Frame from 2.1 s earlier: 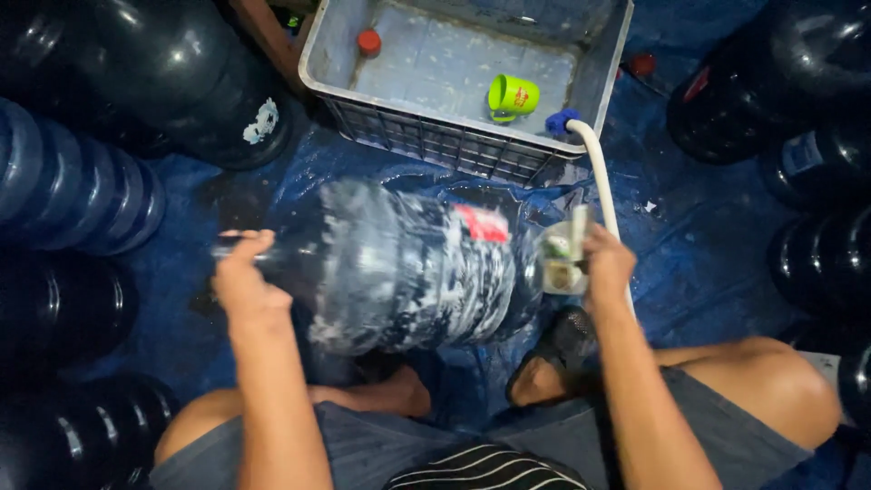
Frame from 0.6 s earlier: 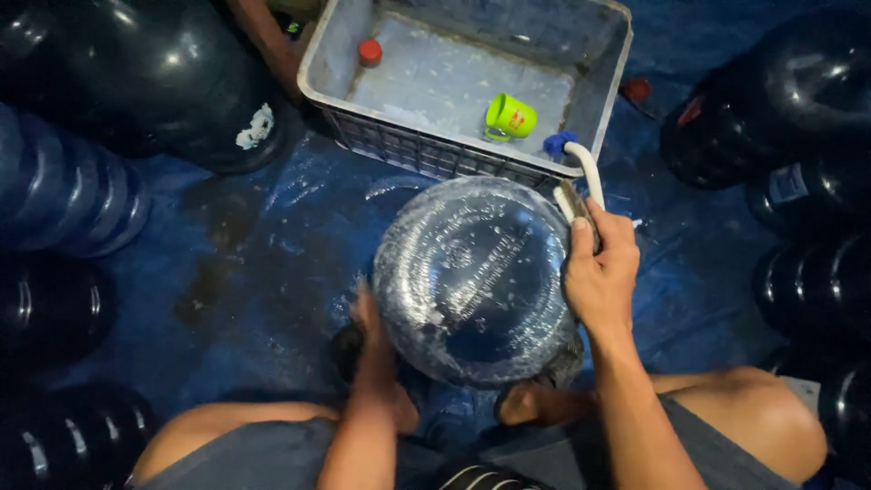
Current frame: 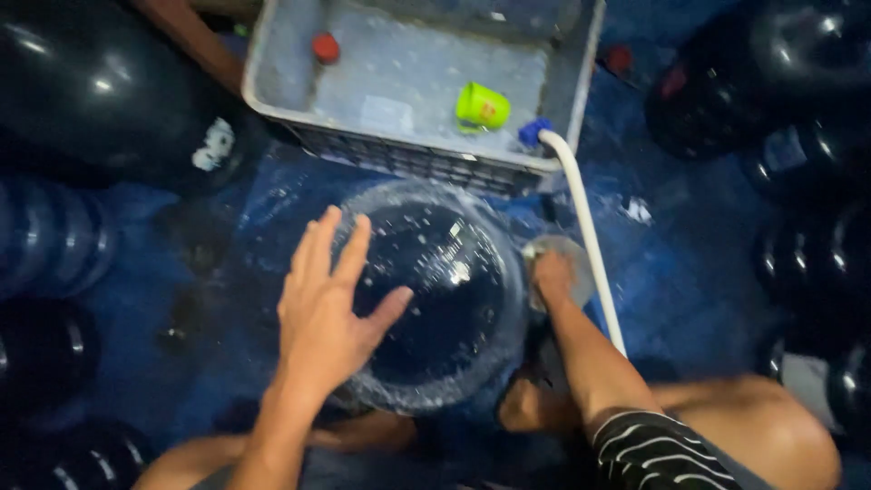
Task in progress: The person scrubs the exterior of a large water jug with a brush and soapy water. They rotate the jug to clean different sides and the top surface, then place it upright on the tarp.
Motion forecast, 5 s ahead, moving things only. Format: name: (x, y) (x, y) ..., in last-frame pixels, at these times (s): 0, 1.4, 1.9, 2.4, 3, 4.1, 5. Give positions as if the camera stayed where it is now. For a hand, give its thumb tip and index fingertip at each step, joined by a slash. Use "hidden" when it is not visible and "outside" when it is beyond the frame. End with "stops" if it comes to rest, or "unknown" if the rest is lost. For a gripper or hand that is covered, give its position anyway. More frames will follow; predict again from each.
soapy blue water jug: (415, 293) (378, 268) (392, 266) (397, 266) (388, 263) (404, 279) (390, 271)
small scrub brush: (542, 259) (446, 334) (463, 297) (470, 340) (509, 290) (458, 315) (510, 294)
left hand: (406, 290)/(362, 220) (412, 244)/(380, 174) (432, 243)/(397, 175) (436, 244)/(399, 174) (421, 240)/(390, 170) (445, 260)/(435, 195) (433, 257)/(429, 197)
right hand: (543, 260)/(544, 262) (469, 382)/(447, 331) (485, 330)/(454, 291) (477, 353)/(472, 345) (502, 313)/(519, 292) (480, 339)/(450, 324) (501, 316)/(523, 292)

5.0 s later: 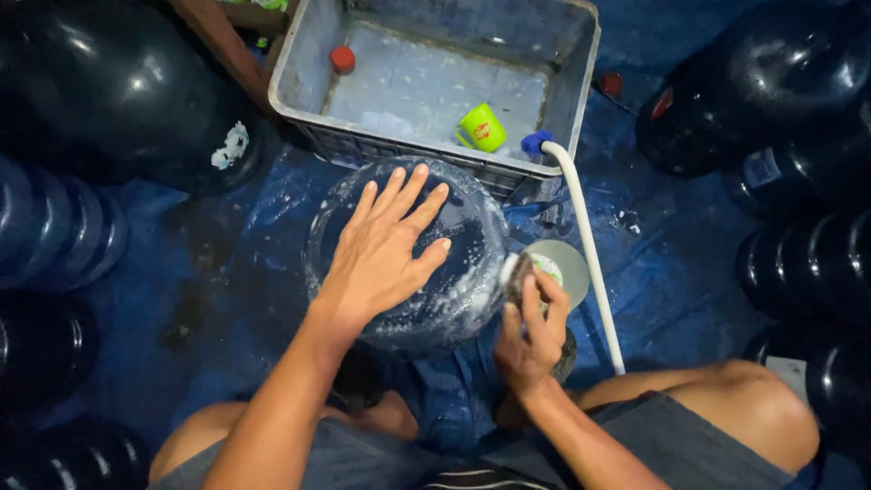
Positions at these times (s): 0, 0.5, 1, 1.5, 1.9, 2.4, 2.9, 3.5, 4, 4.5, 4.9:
small scrub brush: (517, 279) (468, 328) (481, 260) (475, 319) (508, 273) (459, 317) (508, 237) (506, 302) (486, 309) (509, 271) (500, 252)
left hand: (448, 242)/(444, 190) (451, 249)/(463, 203) (447, 244)/(462, 204) (438, 245)/(454, 207) (437, 244)/(454, 207) (441, 255)/(469, 219) (442, 256)/(467, 215) (429, 243)/(451, 207) (446, 244)/(459, 209) (442, 245)/(457, 220) (446, 248)/(462, 219)
right hand: (508, 300)/(529, 277) (481, 341)/(459, 335) (513, 289)/(474, 263) (493, 338)/(478, 322) (505, 296)/(517, 271) (496, 367)/(450, 320) (530, 287)/(507, 242) (508, 325)/(513, 305) (484, 311)/(488, 303) (512, 293)/(513, 272) (513, 293)/(485, 266)

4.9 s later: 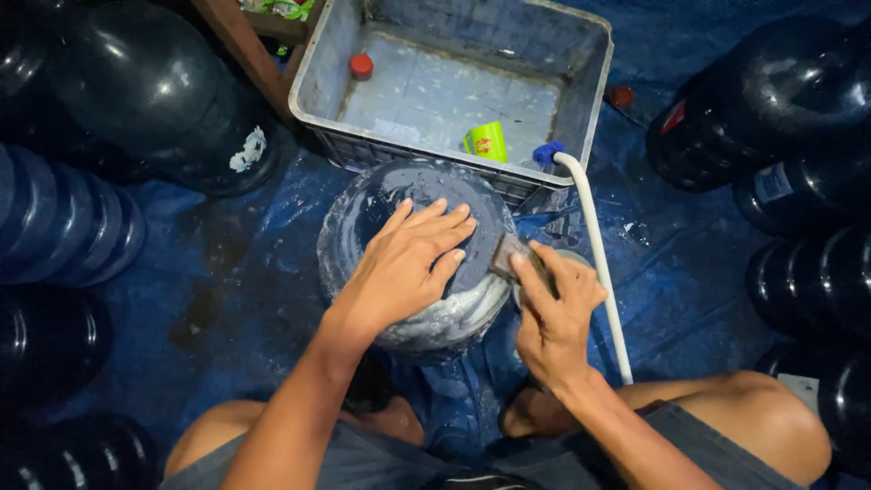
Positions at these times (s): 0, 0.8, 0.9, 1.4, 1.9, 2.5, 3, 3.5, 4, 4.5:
small scrub brush: (514, 259) (495, 270) (510, 252) (492, 314) (481, 293) (496, 286) (507, 279) (493, 306) (523, 293) (473, 329)
left hand: (460, 253)/(476, 224) (444, 250)/(468, 217) (440, 244)/(460, 211) (427, 229)/(445, 202) (432, 232)/(454, 206) (454, 258)/(481, 230) (456, 264)/(481, 247) (460, 265)/(481, 238) (445, 245)/(465, 217) (435, 235)/(448, 209)
right hand: (527, 299)/(500, 272) (530, 300)/(497, 274) (536, 288)/(514, 254) (484, 323)/(491, 310) (485, 305)/(479, 291) (526, 339)/(490, 293) (539, 313)/(508, 289) (496, 312)/(498, 318) (511, 318)/(534, 296) (481, 348)/(474, 339)

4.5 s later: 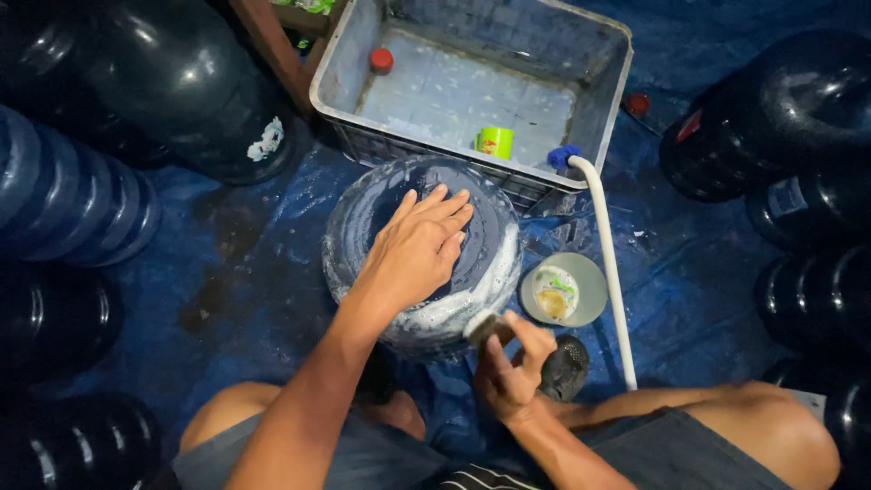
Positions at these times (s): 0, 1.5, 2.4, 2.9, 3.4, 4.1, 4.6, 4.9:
soapy blue water jug: (422, 257) (443, 261) (458, 285) (456, 279) (441, 265) (439, 271) (419, 269) (414, 266)
small scrub brush: (489, 329) (545, 250) (472, 274) (533, 214) (481, 334) (595, 265) (549, 295) (560, 282)
left hand: (455, 235)/(469, 209) (476, 255)/(486, 219) (411, 188)/(470, 159) (426, 208)/(471, 163) (476, 245)/(495, 192) (475, 248)/(487, 199) (451, 266)/(459, 221) (444, 263)/(453, 220)
right hand: (495, 349)/(489, 338) (568, 299)/(544, 251) (505, 298)/(457, 275) (554, 260)/(530, 209) (520, 379)/(471, 339) (594, 275)/(596, 261) (553, 303)/(556, 299) (560, 287)/(571, 287)

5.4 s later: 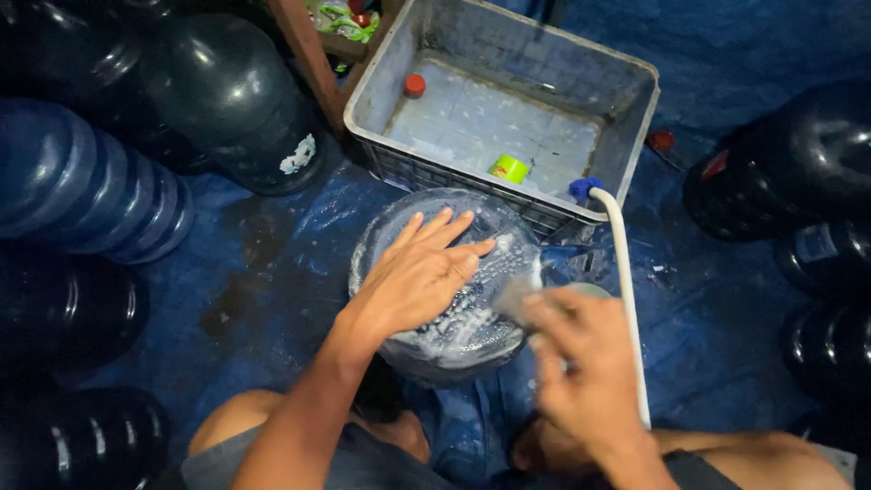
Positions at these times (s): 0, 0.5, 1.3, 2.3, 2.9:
small scrub brush: (517, 299) (508, 292) (533, 316) (538, 311) (511, 341)
left hand: (474, 259)/(494, 243) (490, 270)/(501, 252) (479, 283)/(486, 235) (477, 275)/(478, 231) (486, 285)/(482, 235)
right hand: (540, 336)/(525, 309) (543, 355)/(513, 295) (540, 343)/(542, 326) (538, 336)/(549, 315) (534, 363)/(522, 349)

